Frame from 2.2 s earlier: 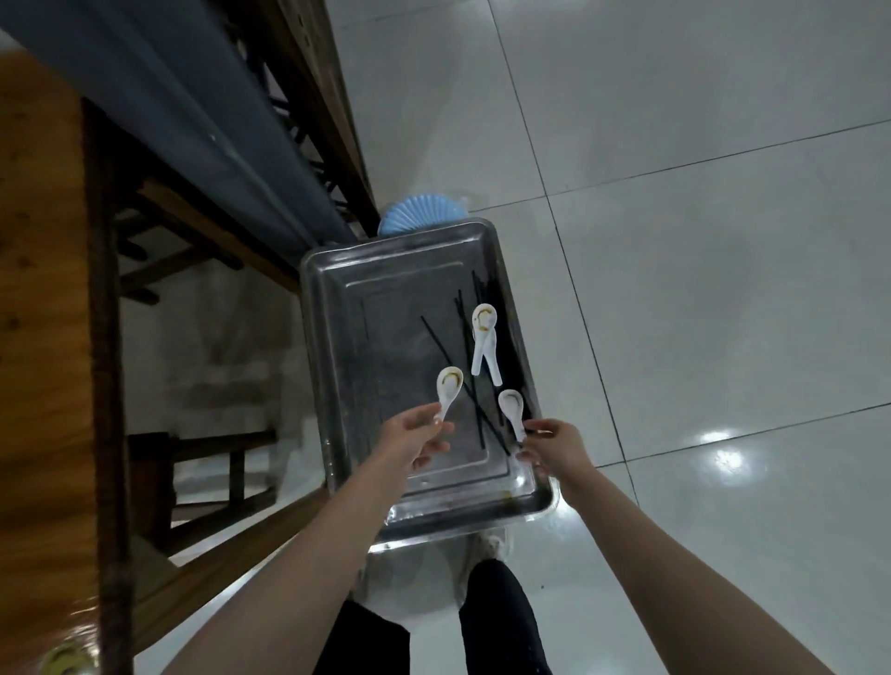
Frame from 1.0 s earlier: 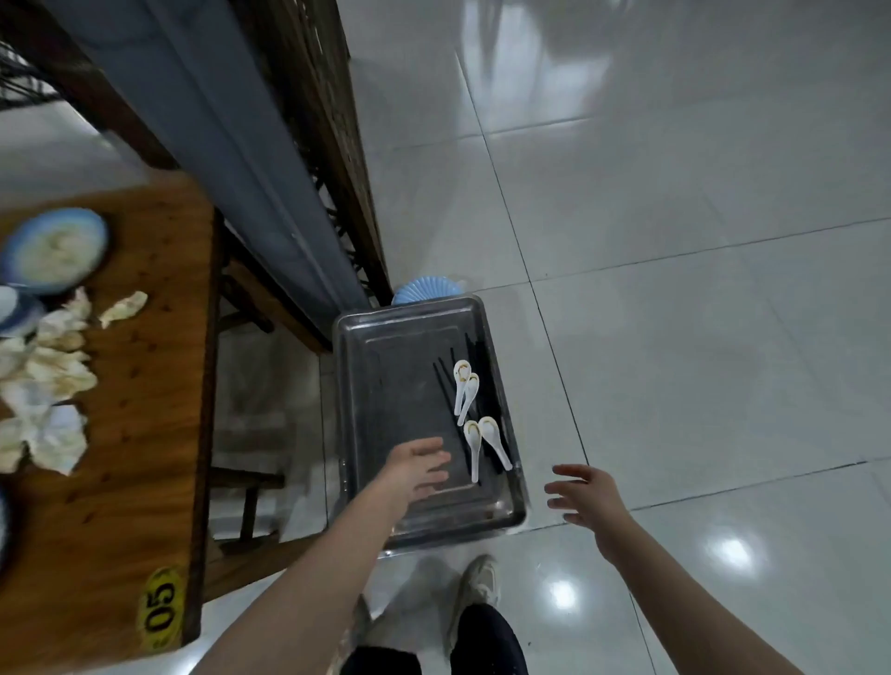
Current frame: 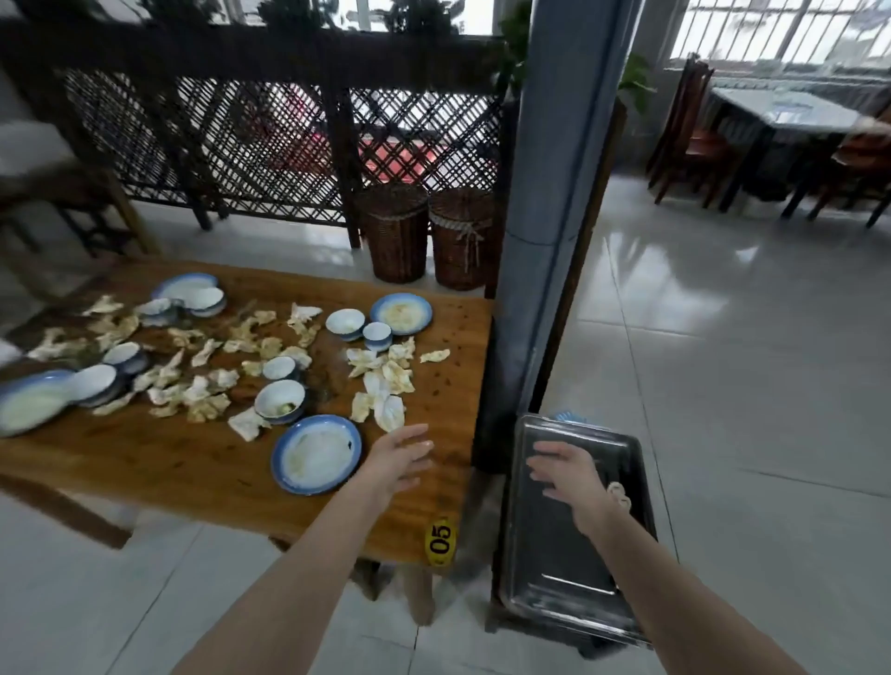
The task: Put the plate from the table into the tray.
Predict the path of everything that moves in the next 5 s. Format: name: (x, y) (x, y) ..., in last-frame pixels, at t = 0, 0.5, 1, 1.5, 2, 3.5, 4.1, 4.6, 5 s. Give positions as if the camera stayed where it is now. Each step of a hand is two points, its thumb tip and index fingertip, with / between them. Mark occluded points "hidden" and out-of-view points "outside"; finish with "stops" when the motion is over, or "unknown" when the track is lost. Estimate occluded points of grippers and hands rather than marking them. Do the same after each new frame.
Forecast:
blue-rimmed plate with dark speck: (316, 454) (316, 454) (316, 454) (311, 456) (312, 457) outside outside outside outside
left hand: (430, 446)/(431, 430) (285, 458)/(282, 444) (255, 455)/(247, 451) (264, 453)/(261, 445) (265, 469)/(270, 454) outside outside outside outside
right hand: (531, 463)/(530, 450) (392, 444)/(394, 430) (358, 448)/(358, 439) (351, 458)/(359, 450) (348, 454)/(358, 443) (37, 442)/(47, 430) (11, 401)/(30, 391) (12, 400)/(46, 396) (0, 412)/(26, 406)

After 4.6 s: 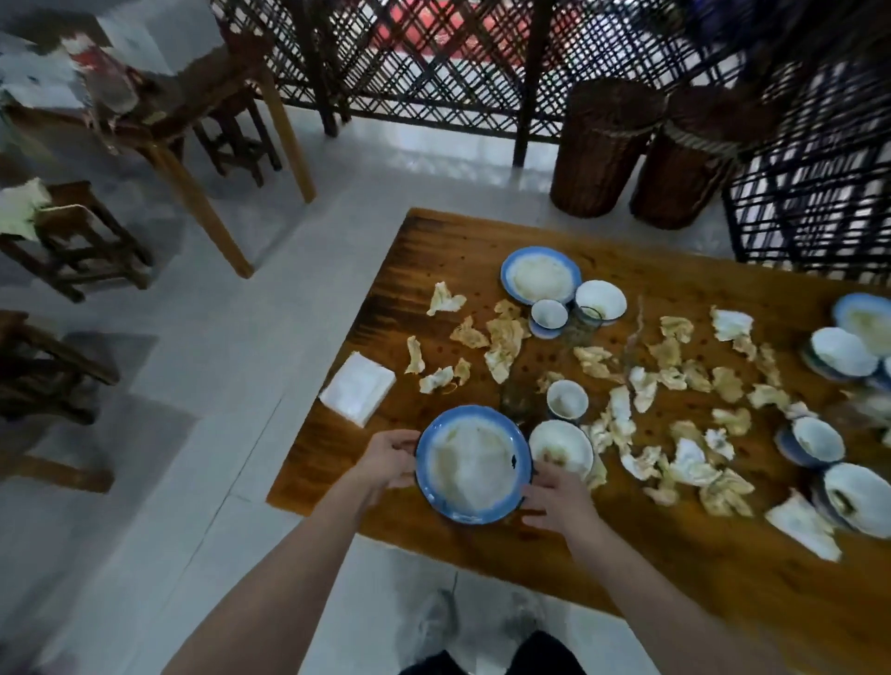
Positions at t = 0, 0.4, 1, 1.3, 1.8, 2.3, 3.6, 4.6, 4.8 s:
blue-rimmed plate with dark speck: (473, 463) (470, 473) (473, 473) (468, 472) (471, 453) (677, 543) outside outside outside
left hand: (419, 471)/(419, 441) (409, 468)/(421, 445) (424, 469)/(420, 439) (425, 466)/(421, 443) (425, 448)/(423, 413) (615, 518)/(613, 476) outside outside outside
right hand: (517, 483)/(526, 466) (507, 499)/(513, 483) (510, 491)/(527, 483) (507, 491)/(520, 486) (507, 486)/(528, 463) (723, 595)/(754, 558) outside outside outside

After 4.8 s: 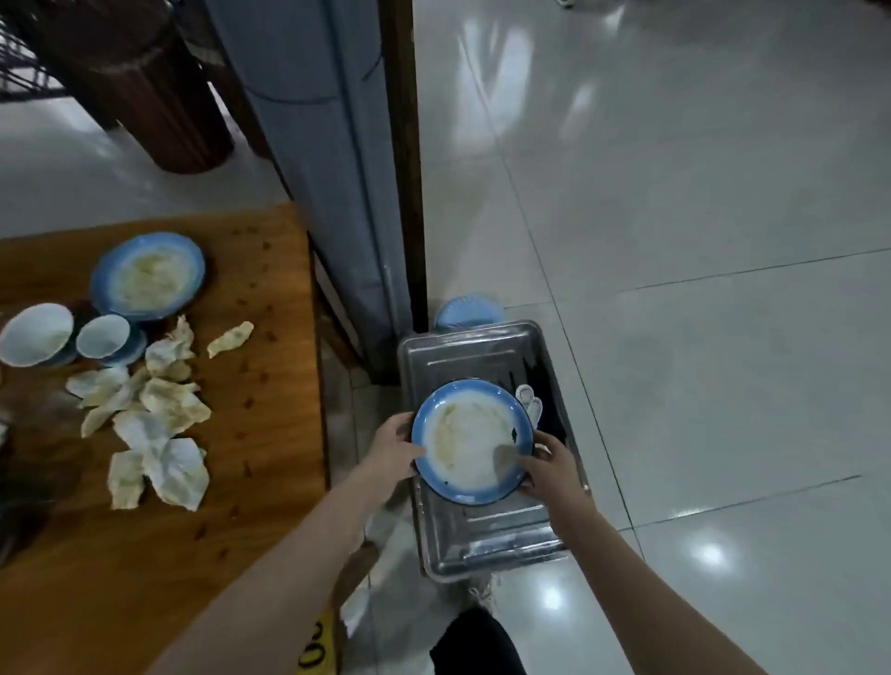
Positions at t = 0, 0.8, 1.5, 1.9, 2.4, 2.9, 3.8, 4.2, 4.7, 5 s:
blue-rimmed plate with brown sauce stains: (148, 277) (148, 277) (148, 277) (148, 277) (148, 277) (148, 277) (148, 277) (155, 282) (157, 268) (91, 242)
left hand: (427, 457)/(421, 421) (451, 465)/(444, 443) (466, 470)/(456, 445) (428, 425)/(414, 387) (208, 439)/(209, 373) outside outside (83, 274)/(96, 278) (84, 268)/(95, 258) outside
right hand: (509, 462)/(515, 438) (504, 453)/(502, 437) (508, 457)/(508, 443) (469, 412)/(469, 392) (275, 408)/(274, 376) (89, 468)/(107, 423) (103, 298)/(106, 284) (175, 294)/(177, 290) (174, 280)/(179, 263) (114, 251)/(118, 229)

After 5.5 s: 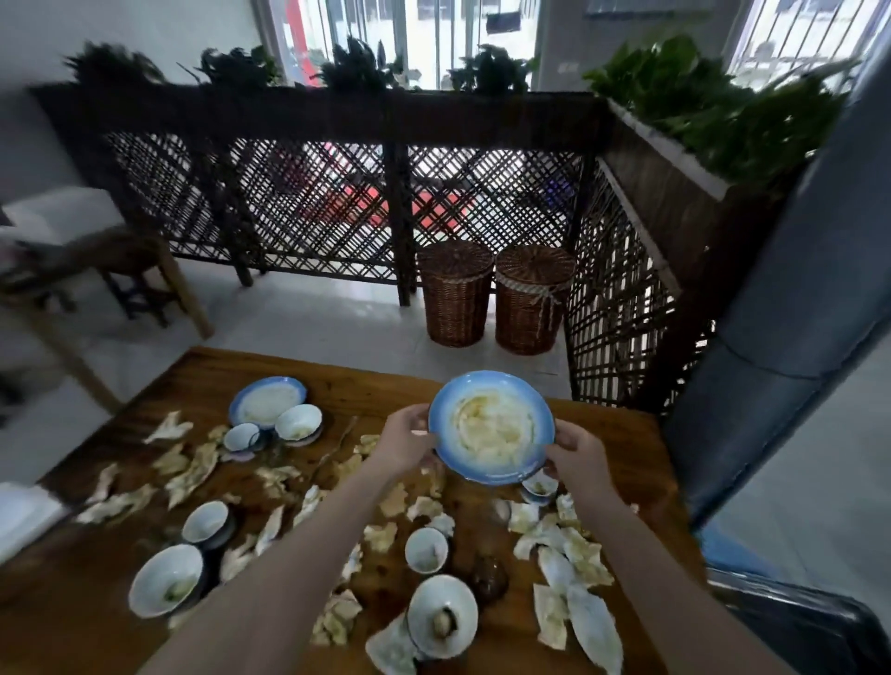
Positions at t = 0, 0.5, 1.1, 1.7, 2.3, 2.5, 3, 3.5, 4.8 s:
blue-rimmed plate with brown sauce stains: (490, 427) (338, 435) (200, 399) (224, 379) (241, 372) (254, 389) (267, 408) (269, 406) (355, 494)
blue-rimmed plate with pale residue: (267, 402) (267, 402) (267, 402) (267, 402) (267, 402) (267, 402) (267, 402) (245, 430) hidden
left hand: (445, 437)/(436, 411) (262, 472)/(267, 437) (111, 415)/(128, 390) (149, 393)/(162, 371) (194, 377)/(205, 362) (207, 393)/(219, 381) (219, 408)/(231, 394) (223, 402)/(226, 389) (286, 477)/(307, 458)
right hand: (537, 446)/(538, 424) (380, 438)/(379, 418) (220, 410)/(221, 396) (244, 385)/(256, 367) (255, 370)/(247, 366) (266, 385)/(269, 384) (280, 397)/(289, 400) (289, 401)/(289, 399) (354, 533)/(399, 491)

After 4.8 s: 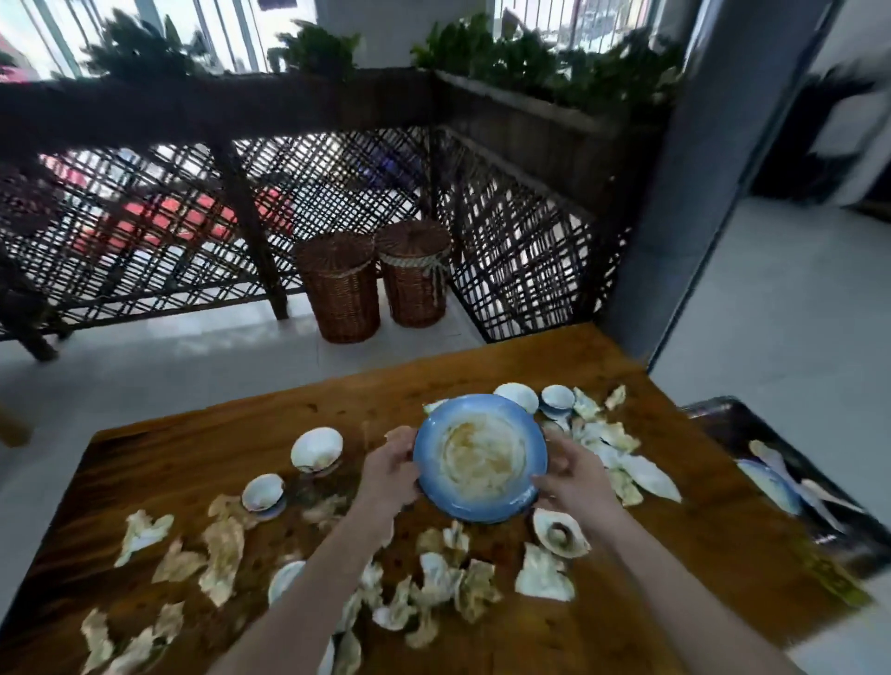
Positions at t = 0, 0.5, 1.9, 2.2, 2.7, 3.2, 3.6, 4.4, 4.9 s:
blue-rimmed plate with brown sauce stains: (480, 457) (716, 492) outside outside outside (787, 468) (774, 486) stops
left hand: (426, 466)/(433, 441) (653, 486)/(666, 466) outside/(876, 369) outside (875, 434)/(854, 416) (773, 471)/(747, 456) (754, 493)/(729, 477) (816, 472)/(786, 452) outside/(852, 422)
right hand: (525, 475)/(534, 428) (780, 531)/(782, 475) outside outside outside (815, 470)/(806, 461) (800, 485)/(793, 474) (863, 464)/(841, 449) outside/(889, 399)

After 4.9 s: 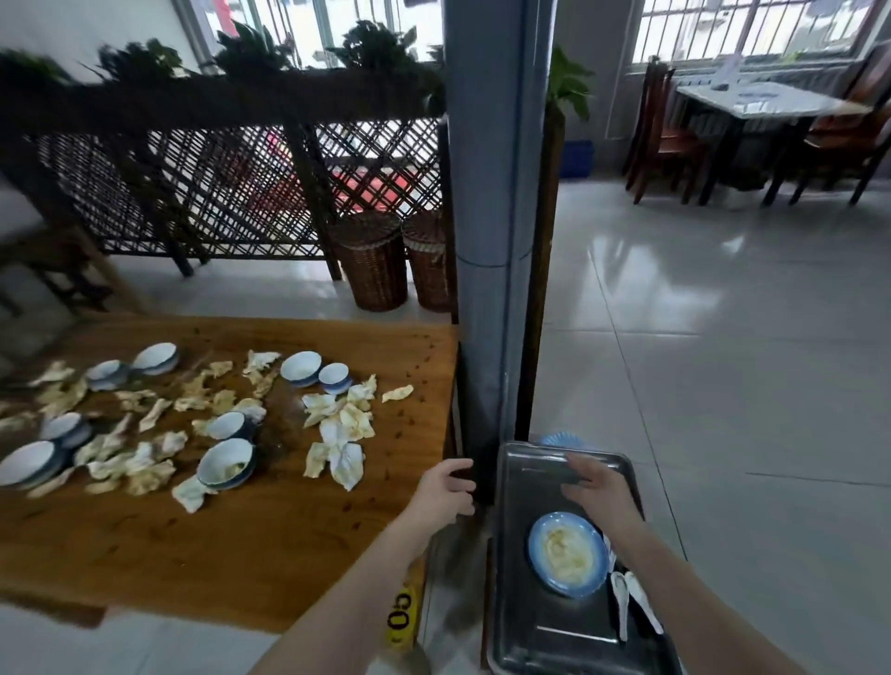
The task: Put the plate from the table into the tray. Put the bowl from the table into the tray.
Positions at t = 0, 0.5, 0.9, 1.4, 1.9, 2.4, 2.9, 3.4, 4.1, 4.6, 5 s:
white bowl with brown sauce ring: (226, 463) (226, 463) (226, 463) (226, 463) (225, 469) (208, 405) (290, 358) (300, 366) (282, 345) (247, 358) (265, 400)
white bowl with yellowish residue: (301, 367) (301, 367) (301, 367) (301, 367) (301, 367) (301, 367) (301, 367) (301, 367) (274, 362) (236, 381) (246, 430)
left hand: (470, 501)/(469, 464) (281, 490)/(288, 460) (142, 488)/(151, 471) (171, 478)/(180, 456) (195, 477)/(200, 461) (182, 393)/(183, 398) (266, 352)/(268, 355) (278, 364)/(278, 361) (260, 342)/(263, 337) (214, 360)/(224, 350) (230, 400)/(238, 374)
right hand: (562, 496)/(565, 465) (371, 460)/(372, 427) (208, 488)/(224, 459) (205, 486)/(241, 459) (192, 487)/(239, 459) (183, 411)/(222, 388) (278, 360)/(302, 346) (291, 369)/(312, 356) (271, 364)/(286, 339) (232, 361)/(262, 349) (243, 406)/(273, 379)

